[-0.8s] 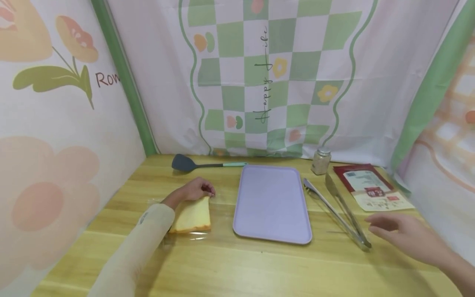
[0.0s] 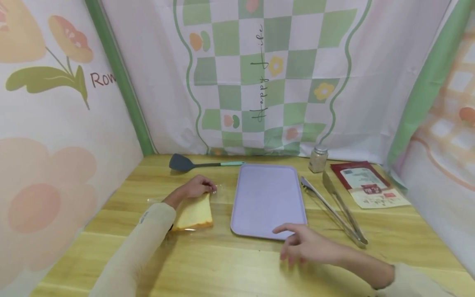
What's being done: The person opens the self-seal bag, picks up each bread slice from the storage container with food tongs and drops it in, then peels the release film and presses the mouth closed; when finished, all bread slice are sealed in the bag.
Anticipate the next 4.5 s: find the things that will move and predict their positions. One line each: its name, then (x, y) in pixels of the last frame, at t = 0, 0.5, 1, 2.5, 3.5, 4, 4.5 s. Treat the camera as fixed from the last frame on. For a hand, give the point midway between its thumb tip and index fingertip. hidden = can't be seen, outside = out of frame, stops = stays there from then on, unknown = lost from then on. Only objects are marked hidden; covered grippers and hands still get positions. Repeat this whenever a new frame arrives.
clear self-seal bag with bread slices: (194, 211) (194, 211) (194, 211) (224, 196) (252, 194) (258, 194) (261, 196)
left hand: (223, 190) (223, 189) (223, 189) (210, 163) (226, 156) (233, 161) (236, 160)
right hand: (287, 240) (244, 244) (231, 242) (272, 189) (299, 163) (305, 162) (310, 164)

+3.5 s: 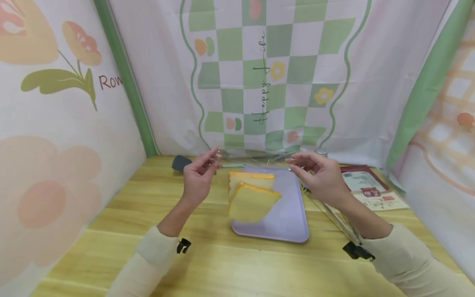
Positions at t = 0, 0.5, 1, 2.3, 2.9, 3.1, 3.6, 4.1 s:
left hand: (228, 157) (236, 161) (238, 160) (240, 163) stops
right hand: (300, 164) (305, 163) (310, 165) (312, 167) (315, 165) (303, 166) (291, 168) (299, 170)

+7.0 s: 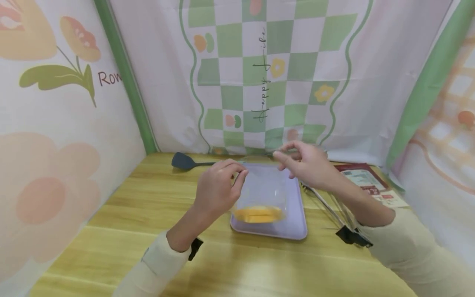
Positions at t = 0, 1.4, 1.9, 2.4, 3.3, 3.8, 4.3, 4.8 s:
clear self-seal bag with bread slices: (259, 200) (258, 203) (265, 209) (269, 210) stops
left hand: (257, 174) (239, 184) (246, 195) (243, 204) (238, 191) (239, 185) (232, 174) (234, 173)
right hand: (286, 156) (291, 207) (297, 194) (298, 192) (316, 187) (317, 187) (318, 184) (319, 173)

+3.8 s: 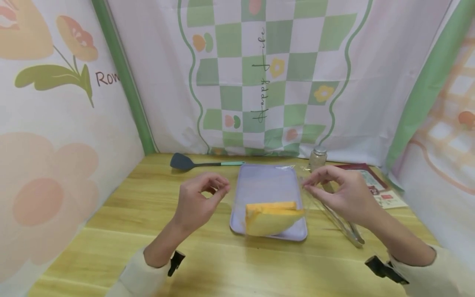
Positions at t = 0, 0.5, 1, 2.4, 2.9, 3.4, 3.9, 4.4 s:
left hand: (239, 186) (232, 175) (234, 174) (237, 183) (240, 187) (241, 186) (241, 186) (244, 182)
right hand: (317, 188) (318, 185) (319, 173) (328, 177) (330, 175) (332, 176) (333, 178) (328, 181)

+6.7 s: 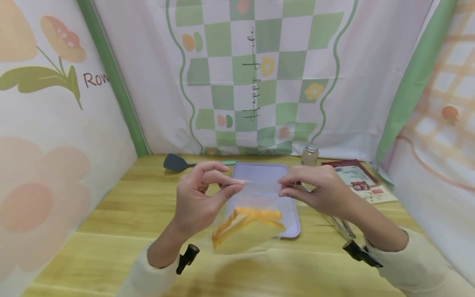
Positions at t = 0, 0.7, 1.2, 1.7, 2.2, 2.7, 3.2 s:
clear self-seal bag with bread slices: (251, 221) (244, 221) (233, 212) (218, 212) (198, 214) (194, 206) hidden
left hand: (244, 179) (217, 178) (213, 181) (195, 181) (176, 184) (177, 172) unknown
right hand: (291, 191) (309, 190) (287, 180) (267, 184) (241, 184) (234, 178) unknown

